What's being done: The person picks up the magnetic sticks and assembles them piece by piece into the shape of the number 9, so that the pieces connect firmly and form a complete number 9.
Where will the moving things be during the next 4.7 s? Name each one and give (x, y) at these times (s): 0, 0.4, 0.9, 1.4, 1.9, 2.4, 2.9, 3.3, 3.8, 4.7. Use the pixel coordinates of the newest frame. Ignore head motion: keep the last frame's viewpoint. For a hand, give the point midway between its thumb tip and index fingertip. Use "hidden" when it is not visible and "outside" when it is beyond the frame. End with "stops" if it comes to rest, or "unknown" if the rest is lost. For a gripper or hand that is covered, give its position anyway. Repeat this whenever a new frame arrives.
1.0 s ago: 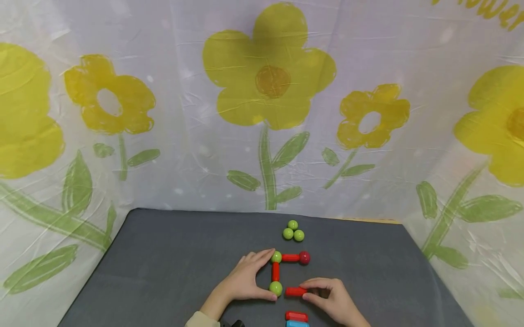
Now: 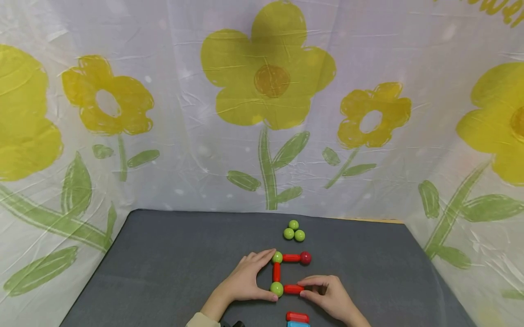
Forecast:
red magnetic stick: (298, 317) (298, 317) (298, 317) (298, 317) (298, 317) (298, 317) (298, 317) (297, 317) (298, 317) (320, 268)
right hand: (292, 285) (292, 286) (295, 275) (302, 255) (299, 254) (296, 239) (300, 292) (298, 308) (298, 309) (317, 268)

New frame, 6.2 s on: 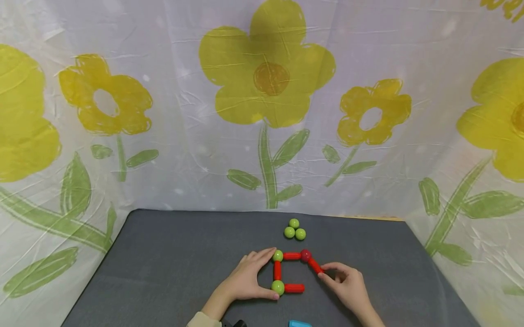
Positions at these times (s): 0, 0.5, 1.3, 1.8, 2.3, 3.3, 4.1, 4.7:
green magnetic ball: (300, 234) (300, 234) (300, 234) (300, 234) (300, 234) (301, 234) (311, 245) (314, 289)
right hand: (311, 269) (302, 275) (299, 263) (299, 264) (300, 262) (294, 232) (301, 243) (307, 285)

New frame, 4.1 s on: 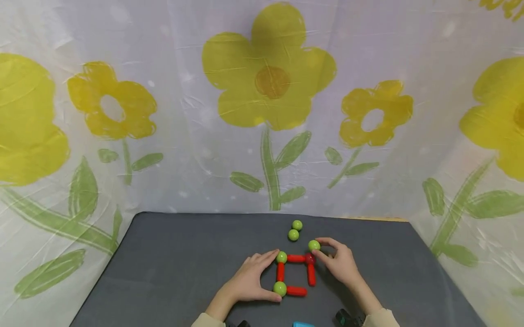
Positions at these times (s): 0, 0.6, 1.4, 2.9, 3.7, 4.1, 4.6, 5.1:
green magnetic ball: (314, 246) (318, 291) (316, 293) stops
left hand: (275, 270) (276, 269) (285, 277) (284, 267) (277, 271) stops
right hand: (305, 244) (311, 287) (309, 290) (307, 290) (312, 274) (302, 253) stops

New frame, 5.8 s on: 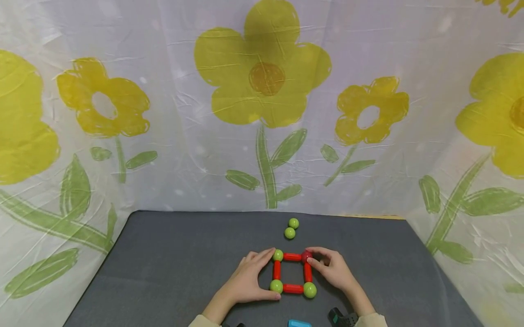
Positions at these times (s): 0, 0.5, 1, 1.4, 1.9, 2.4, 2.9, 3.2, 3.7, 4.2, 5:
blue magnetic stick: (299, 323) (299, 323) (299, 323) (299, 323) (299, 323) (299, 323) (299, 323) (299, 323) (299, 323) (300, 322) (309, 310)
right hand: (299, 252) (301, 271) (298, 269) (298, 270) (298, 270) (298, 268) (298, 269) (305, 262) (300, 305) (300, 319) (304, 307)

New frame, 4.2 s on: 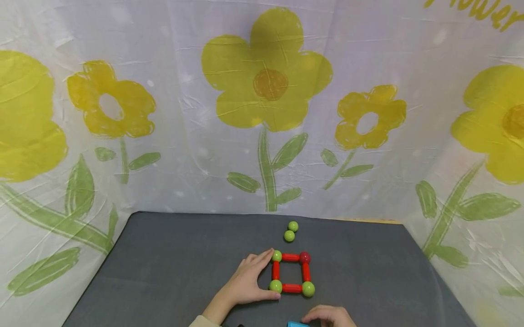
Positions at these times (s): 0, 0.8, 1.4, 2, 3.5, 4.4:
blue magnetic stick: (299, 324) (308, 312) (324, 307) (318, 306) (310, 309) (310, 309)
right hand: (299, 321) (303, 309) (322, 308) (315, 308) (311, 289) (287, 231)

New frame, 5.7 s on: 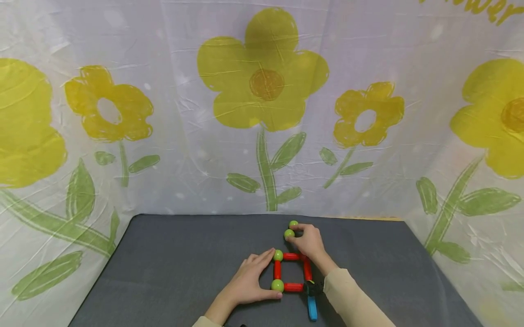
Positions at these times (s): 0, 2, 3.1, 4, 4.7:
green magnetic ball: (289, 234) (317, 326) (315, 325) stops
right hand: (282, 231) (314, 325) (312, 324) (304, 260) (298, 264)

